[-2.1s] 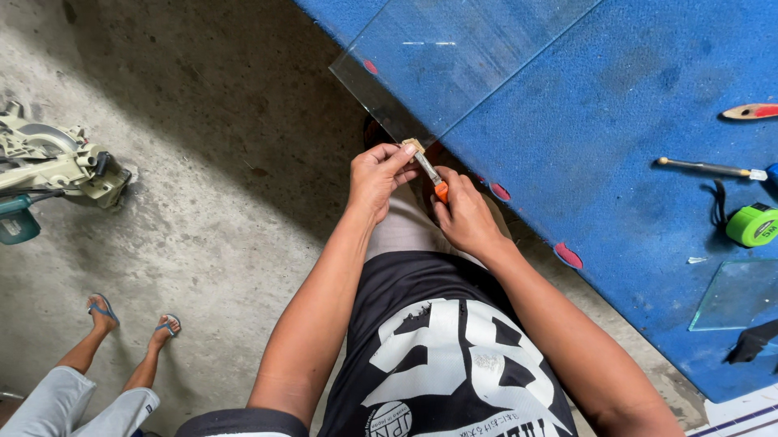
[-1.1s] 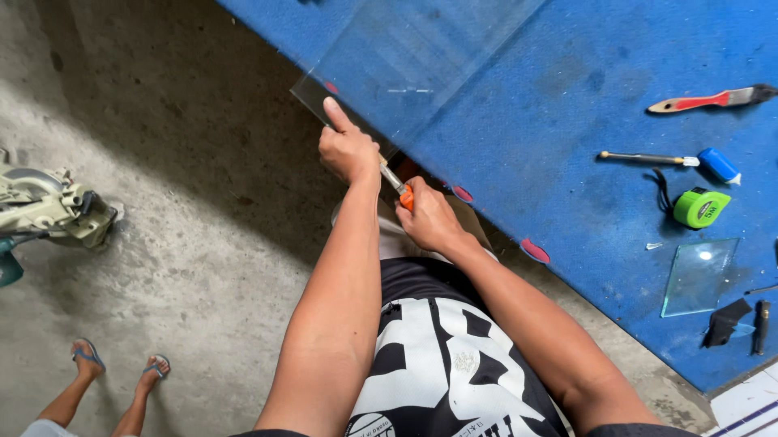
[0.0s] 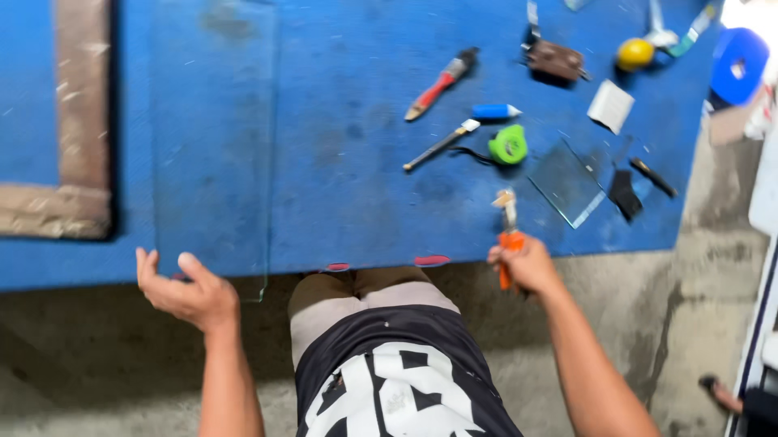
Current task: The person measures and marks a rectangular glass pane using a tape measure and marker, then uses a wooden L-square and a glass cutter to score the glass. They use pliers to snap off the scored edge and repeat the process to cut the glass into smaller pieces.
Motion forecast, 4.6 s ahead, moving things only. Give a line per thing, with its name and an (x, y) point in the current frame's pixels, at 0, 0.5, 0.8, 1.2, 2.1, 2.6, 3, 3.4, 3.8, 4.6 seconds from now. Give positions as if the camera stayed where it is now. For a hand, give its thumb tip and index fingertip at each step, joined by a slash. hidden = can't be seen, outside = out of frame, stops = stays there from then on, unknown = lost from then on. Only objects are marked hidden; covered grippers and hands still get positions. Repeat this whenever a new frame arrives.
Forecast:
large rectangular glass pane: (213, 146) (220, 130) (270, 158) (289, 211) (333, 240) (362, 256) (369, 259) (367, 257) (369, 258) (365, 254)
orange-handled pliers: (511, 240) (573, 217) (571, 201) (547, 282) (434, 290) (434, 293) (441, 296) (423, 324) (412, 320) (413, 308)
small tan folded pad: (504, 199) (549, 188) (543, 203) (520, 274) (413, 279) (420, 280) (424, 284) (428, 285) (431, 284) (415, 273)
left hand: (178, 259)/(152, 256) (248, 152)/(201, 127) (283, 189)/(249, 151) (288, 253)/(280, 211) (308, 277)/(333, 246) (408, 290)/(426, 276) (425, 280)/(430, 279) (425, 287)/(433, 277) (430, 288)/(431, 282) (409, 262)/(430, 238)
right hand: (494, 250)/(493, 244) (549, 204)/(562, 216) (550, 196)/(567, 199) (529, 275)/(543, 275) (422, 287)/(433, 287) (422, 280)/(433, 279) (427, 284)/(437, 280) (412, 327)/(419, 324) (406, 324)/(417, 312) (403, 304)/(411, 308)

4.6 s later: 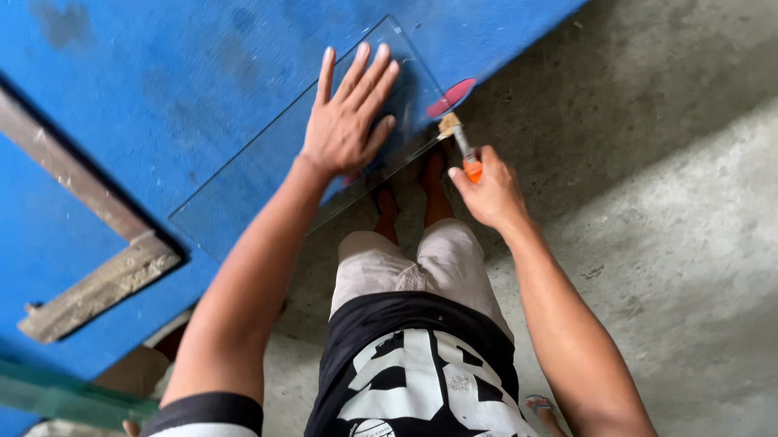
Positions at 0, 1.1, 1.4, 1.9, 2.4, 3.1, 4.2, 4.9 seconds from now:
large rectangular glass pane: (314, 152) (304, 155) (301, 157) (305, 153) (305, 153) (334, 151) (335, 135) (345, 123)
orange-handled pliers: (472, 168) (478, 165) (487, 170) (543, 20) (581, 133) (458, 179) (463, 168) (481, 172)
small tan folded pad: (449, 125) (457, 123) (463, 129) outside (478, 38) (453, 129) (452, 127) (463, 129)
left hand: (400, 122)/(402, 70) (388, 121)/(388, 67) (390, 120)/(389, 65) outside outside (454, 124)/(451, 118) (448, 124)/(441, 118) (459, 127)/(450, 124)
right hand: (455, 170)/(471, 168) (460, 166)/(467, 167) (470, 170)/(477, 172) (522, 40)/(549, 33) (554, 127)/(560, 130) (446, 195)/(455, 176) (448, 164)/(467, 174) (466, 174)/(488, 177)

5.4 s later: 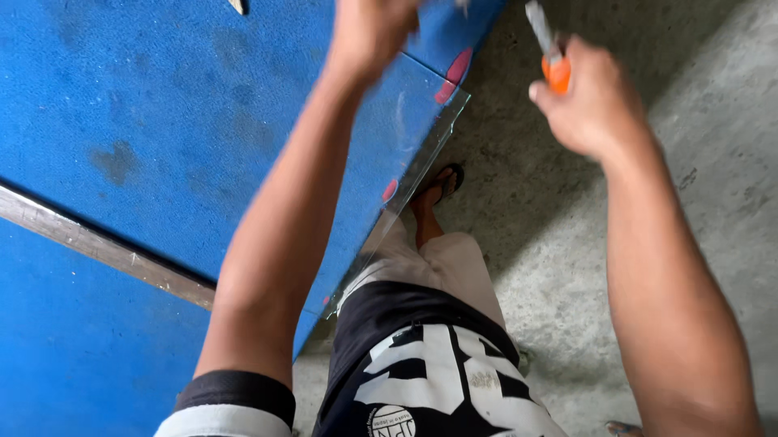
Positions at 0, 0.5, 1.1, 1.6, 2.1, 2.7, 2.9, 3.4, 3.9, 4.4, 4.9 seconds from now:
large rectangular glass pane: (377, 170) (357, 173) (356, 169) (354, 172) (353, 173) (351, 175) (357, 172) (386, 175) (386, 175) (321, 244) (314, 257)
orange-handled pliers: (556, 70) (484, 169) (481, 158) (478, 159) (478, 158) (478, 157) (484, 164) (535, 35) (471, 292) (401, 326) (366, 319)
small tan folded pad: (460, 120) (450, 131) (449, 127) (449, 128) (447, 128) (448, 129) (454, 138) (403, 227) (363, 297) (341, 309) (336, 307)
left hand: outside/(413, 21) (448, 127)/(433, 127) (445, 129)/(436, 126) (444, 130)/(435, 127) (443, 130)/(433, 127) (444, 130)/(434, 126) (449, 137)/(440, 136) (449, 52)/(434, 71) (364, 298)/(361, 291) (336, 311)/(333, 306) (333, 307)/(326, 303)
right hand: (534, 87)/(551, 77) (475, 180)/(488, 172) (463, 165)/(487, 161) (461, 161)/(475, 159) (459, 160)/(474, 157) (459, 160)/(475, 157) (471, 168)/(489, 169) (520, 64)/(541, 43) (458, 302)/(463, 289) (394, 338)/(393, 311) (365, 329)/(365, 311)

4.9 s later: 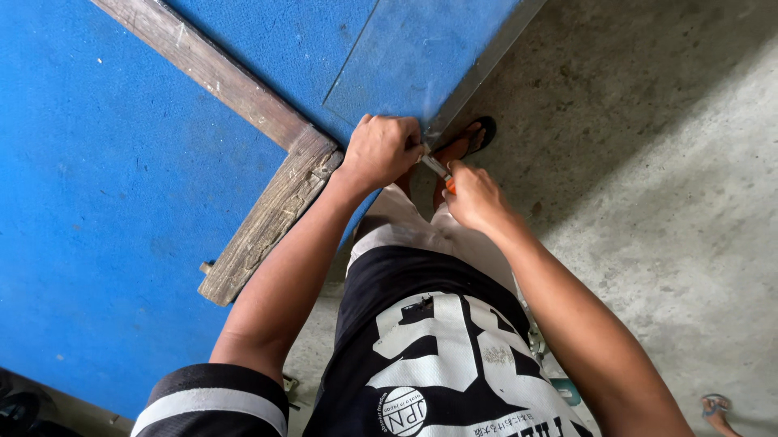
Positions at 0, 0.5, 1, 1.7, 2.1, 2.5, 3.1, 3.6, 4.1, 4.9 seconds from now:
large rectangular glass pane: (425, 42) (417, 54) (418, 52) (437, 33) (429, 41) (428, 49) (423, 52) (437, 23) (450, 0) outside
orange-handled pliers: (450, 183) (450, 180) (450, 177) (508, 157) (466, 177) (463, 162) (461, 161) (460, 159) (480, 134) (631, 70)
small tan folded pad: (423, 149) (423, 150) (424, 154) (447, 100) (438, 137) (439, 136) (438, 136) (437, 135) (454, 100) outside
left hand: (420, 150)/(411, 142) (417, 147)/(411, 141) (420, 150)/(412, 142) (445, 96)/(426, 92) (436, 132)/(427, 127) (433, 134)/(427, 129) (433, 135)/(427, 128) (433, 133)/(427, 126) (448, 101)/(442, 95) outside
right hand: (448, 193)/(449, 176) (437, 187)/(448, 175) (436, 177)/(449, 170) (499, 167)/(512, 165) (462, 187)/(465, 173) (450, 170)/(462, 162) (450, 166)/(461, 159) (450, 164)/(459, 155) (472, 146)/(480, 147) (618, 89)/(636, 99)

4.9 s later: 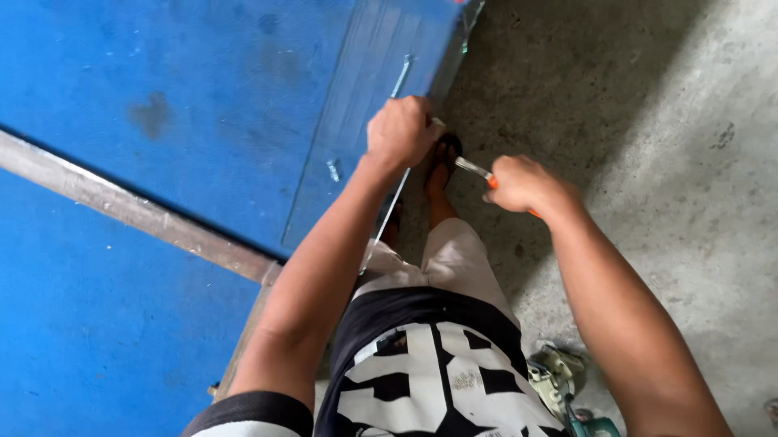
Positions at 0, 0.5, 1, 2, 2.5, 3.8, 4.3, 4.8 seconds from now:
large rectangular glass pane: (371, 121) (377, 109) (374, 109) (374, 113) (384, 104) (376, 98) stops
orange-handled pliers: (492, 181) (461, 135) (458, 132) (460, 135) (447, 118) (481, 118) (477, 120) (476, 123)
small tan folded pad: (438, 125) (425, 117) (424, 122) (427, 125) (385, 94) (438, 105) stops
left hand: (437, 128)/(427, 127) (420, 115)/(412, 115) (418, 115)/(412, 112) (423, 120)/(414, 117) (381, 94)/(372, 92) (429, 92)/(424, 92) (421, 92)/(423, 90) (420, 98)/(423, 95)
right hand: (487, 197)/(505, 199) (460, 143)/(473, 150) (455, 137)/(463, 130) (460, 141)/(471, 140) (467, 133)/(466, 139) (496, 137)/(496, 131) (476, 134)/(484, 127) (466, 135)/(487, 133)

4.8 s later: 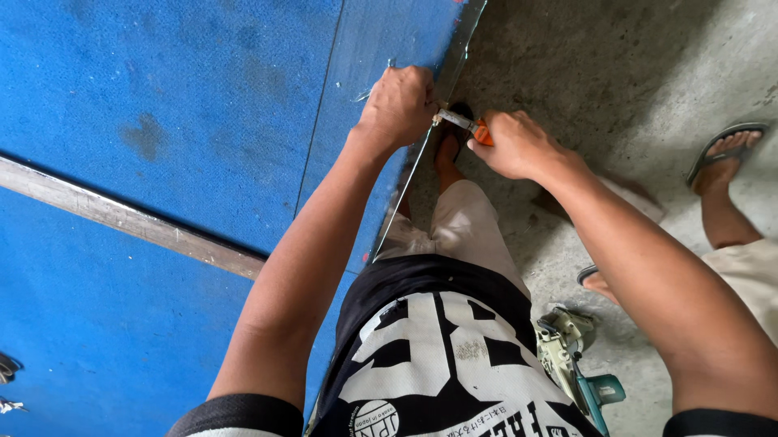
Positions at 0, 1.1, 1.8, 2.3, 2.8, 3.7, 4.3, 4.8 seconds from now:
orange-handled pliers: (481, 131) (479, 128) (513, 120) (494, 107) (494, 105) (496, 111) stops
small tan folded pad: (438, 118) (437, 116) (446, 110) (452, 92) (454, 89) (455, 93) stops
left hand: (420, 105)/(423, 102) (424, 104)/(423, 99) (434, 99)/(434, 101) (448, 74)/(433, 58) (431, 65)/(438, 56) (440, 74)/(438, 63) (433, 75)/(437, 60) (449, 81)/(442, 70)
right hand: (471, 145)/(493, 141) (466, 135)/(490, 135) (530, 137)/(541, 143) (497, 127)/(509, 121) (483, 116)/(507, 109) (487, 125)/(507, 115) (484, 117)/(502, 116) (485, 120)/(502, 120)

